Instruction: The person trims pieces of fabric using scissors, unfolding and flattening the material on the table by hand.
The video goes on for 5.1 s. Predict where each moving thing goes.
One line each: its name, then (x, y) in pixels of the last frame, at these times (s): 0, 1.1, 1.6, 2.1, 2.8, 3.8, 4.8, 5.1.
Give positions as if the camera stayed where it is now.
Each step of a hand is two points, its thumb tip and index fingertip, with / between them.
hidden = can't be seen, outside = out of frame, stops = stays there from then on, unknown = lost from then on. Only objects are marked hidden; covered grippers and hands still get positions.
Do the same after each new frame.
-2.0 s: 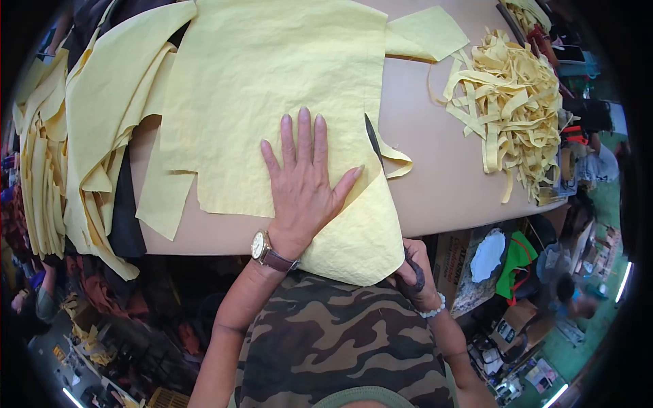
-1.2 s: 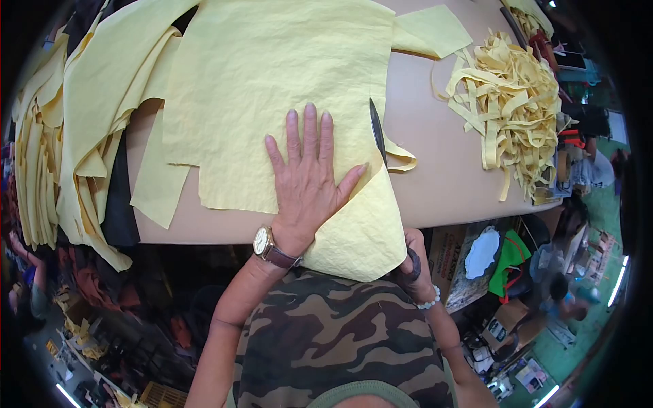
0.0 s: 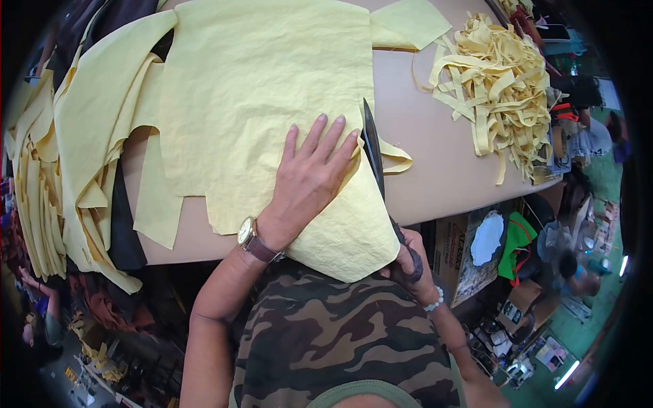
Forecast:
large black scissors: (381, 189) (372, 199) (374, 195) (375, 193) (380, 187) (383, 172) (386, 158) (385, 159)
yellow fabric piece: (281, 122) (282, 135) (284, 135) (280, 134) (281, 124) (276, 127) (278, 131) (276, 133)
left hand: (342, 161)/(354, 132) (332, 180)/(355, 143) (337, 193)/(355, 153) (335, 196)/(357, 162) (339, 209)/(350, 171) (336, 211)/(344, 185) (336, 226)/(343, 201) (332, 225)/(339, 201)
right hand: (386, 241)/(375, 247) (360, 241)/(365, 249) (365, 231)/(372, 245) (364, 228)/(370, 243) (371, 223)/(373, 236) (374, 206)/(378, 225) (377, 188)/(381, 209) (373, 190)/(378, 209)

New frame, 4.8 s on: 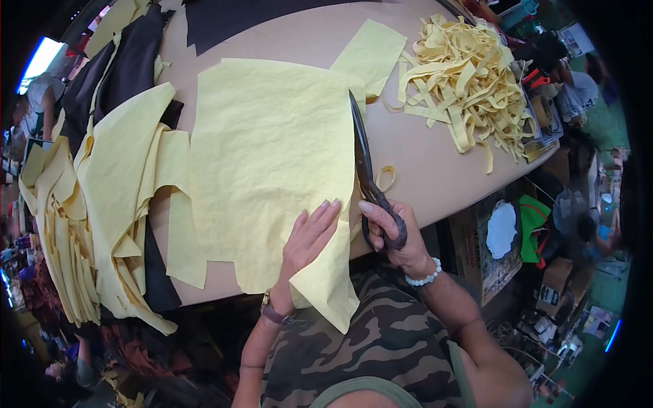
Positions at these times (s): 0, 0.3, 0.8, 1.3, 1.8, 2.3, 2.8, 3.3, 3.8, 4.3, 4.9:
large black scissors: (366, 178) (365, 179) (368, 178) (365, 203) (371, 233) (372, 225) (366, 223) (369, 237) (366, 238) (365, 242) (337, 200)
yellow fabric piece: (276, 175) (274, 177) (274, 178) (280, 195) (286, 221) (284, 218) (283, 214) (282, 216) (282, 215) (287, 220) (286, 214)
left hand: (338, 244)/(339, 222) (334, 244)/(336, 223) (330, 244)/(337, 217) (270, 238)/(252, 207) (296, 186)/(286, 147) (318, 201)/(279, 150) (299, 185)/(278, 148) (303, 186)/(278, 156) (305, 188)/(279, 157) (297, 175)/(281, 140) (297, 175)/(278, 131)
right hand: (363, 205)/(372, 222) (361, 208)/(370, 223) (362, 208)/(369, 220) (379, 236)/(389, 247) (394, 270)/(412, 274) (396, 259)/(411, 262) (380, 263)/(394, 267) (374, 270)/(388, 274) (370, 268)/(383, 272) (366, 270)/(383, 274) (361, 254)/(369, 262)

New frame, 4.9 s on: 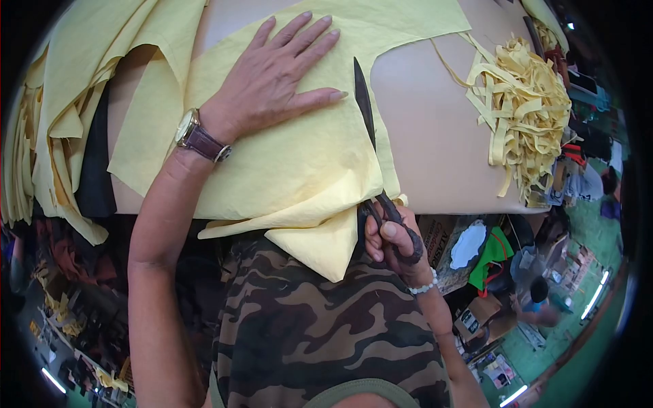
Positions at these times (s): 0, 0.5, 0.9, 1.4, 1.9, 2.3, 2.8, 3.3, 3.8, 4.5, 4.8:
large black scissors: (373, 145) (372, 145) (372, 149) (370, 155) (370, 155) (371, 146) (367, 148) (364, 168) (364, 164) (370, 168) (356, 161)
yellow fabric piece: (296, 133) (297, 134) (302, 143) (305, 146) (308, 147) (309, 147) (308, 152) (302, 131) (300, 131) (286, 141) (288, 144)
left hand: (333, 91)/(339, 30) (325, 78)/(334, 32) (327, 86)/(330, 39) (331, 91)/(327, 44) (333, 94)/(325, 46) (333, 96)/(325, 48) (334, 102)/(320, 56) (338, 74)/(356, 28) (320, 98)/(300, 49) (328, 112)/(304, 34) (301, 143)/(289, 104)
right hand: (380, 224)/(376, 234) (367, 219)/(371, 234) (359, 226)/(364, 239) (354, 230)/(363, 244) (350, 233)/(362, 247) (357, 219)/(360, 235) (347, 219)/(356, 238) (355, 221)/(359, 237) (361, 224)/(368, 239) (371, 223)/(379, 238) (363, 217)/(370, 231)

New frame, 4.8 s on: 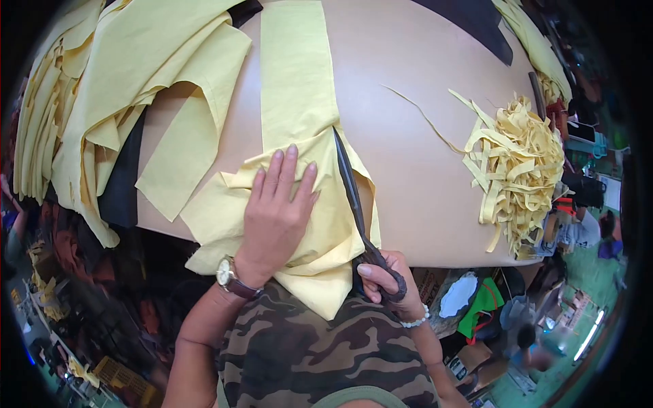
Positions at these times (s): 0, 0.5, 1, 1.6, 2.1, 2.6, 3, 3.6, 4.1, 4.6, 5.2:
large black scissors: (359, 219) (370, 222) (373, 209) (356, 214) (367, 216) (369, 205) (371, 217) (370, 224) (370, 217) (372, 226) (371, 229)
yellow fabric piece: (304, 199) (301, 184) (306, 177) (303, 190) (304, 188) (308, 188) (314, 193) (310, 202) (313, 207) (322, 212) (322, 215)
left hand: (315, 199)/(310, 165) (328, 100)/(336, 74) (337, 129)/(349, 88) (331, 155)/(322, 105) (320, 182)/(322, 153) (310, 186)/(331, 150) (319, 187)/(339, 162) (324, 197)/(339, 173) (335, 211)/(350, 187) (346, 217)/(361, 193) (349, 221)/(364, 196)
right hand: (359, 267)/(364, 278) (374, 264)/(378, 278) (373, 253)/(374, 270) (360, 262)/(361, 277) (382, 252)/(379, 272) (381, 245)/(382, 263) (384, 274)/(369, 278) (370, 286)/(365, 282) (379, 270)/(364, 276) (376, 270)/(358, 278) (366, 273)/(355, 282)

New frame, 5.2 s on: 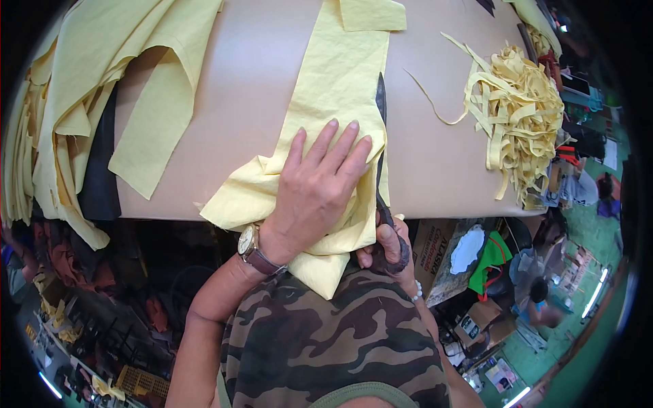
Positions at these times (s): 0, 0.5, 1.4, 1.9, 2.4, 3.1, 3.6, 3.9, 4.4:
large black scissors: (380, 175) (378, 175) (377, 183) (373, 186) (376, 184) (393, 143) (386, 174) (388, 176) (400, 158)
yellow fabric piece: (321, 165) (321, 167) (320, 173) (321, 171) (323, 170) (332, 169) (333, 161) (335, 162) (307, 124)
right hand: (381, 226)/(368, 240) (391, 228)/(367, 237) (370, 220)/(363, 241) (362, 220)/(355, 237) (379, 231)/(360, 244) (388, 223)/(361, 222) (378, 213)/(364, 231) (377, 211)/(364, 232) (423, 241)/(399, 240)

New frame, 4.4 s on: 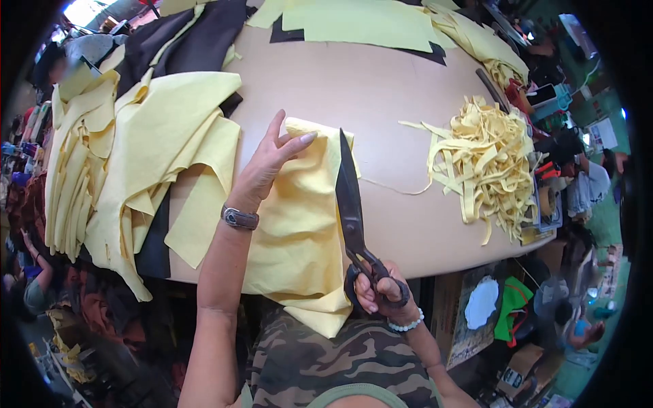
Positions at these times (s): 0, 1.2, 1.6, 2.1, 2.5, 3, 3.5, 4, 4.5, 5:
large black scissors: (353, 233) (342, 221) (345, 217) (343, 216) (342, 218) (348, 220) (348, 214) (349, 215) (348, 223) (349, 213)
yellow fabric piece: (299, 219) (285, 215) (290, 212) (291, 211) (291, 212) (297, 213) (306, 216) stops
left hand: (307, 135)/(285, 120) (283, 142)/(262, 91) (304, 163)/(289, 116) (304, 163)/(279, 106) (305, 164)/(277, 106) (313, 172)/(287, 109) (319, 195)/(299, 128) (323, 191)/(302, 128) (312, 167)/(291, 110) (318, 184)/(294, 123)
right hand: (375, 283)/(365, 288) (382, 269)/(359, 276) (359, 274)/(358, 278) (349, 275)/(349, 277) (341, 278)/(348, 275) (348, 287)/(349, 276) (344, 275)/(346, 262) (337, 268)/(349, 270) (347, 287)/(348, 274) (342, 270)/(344, 258)

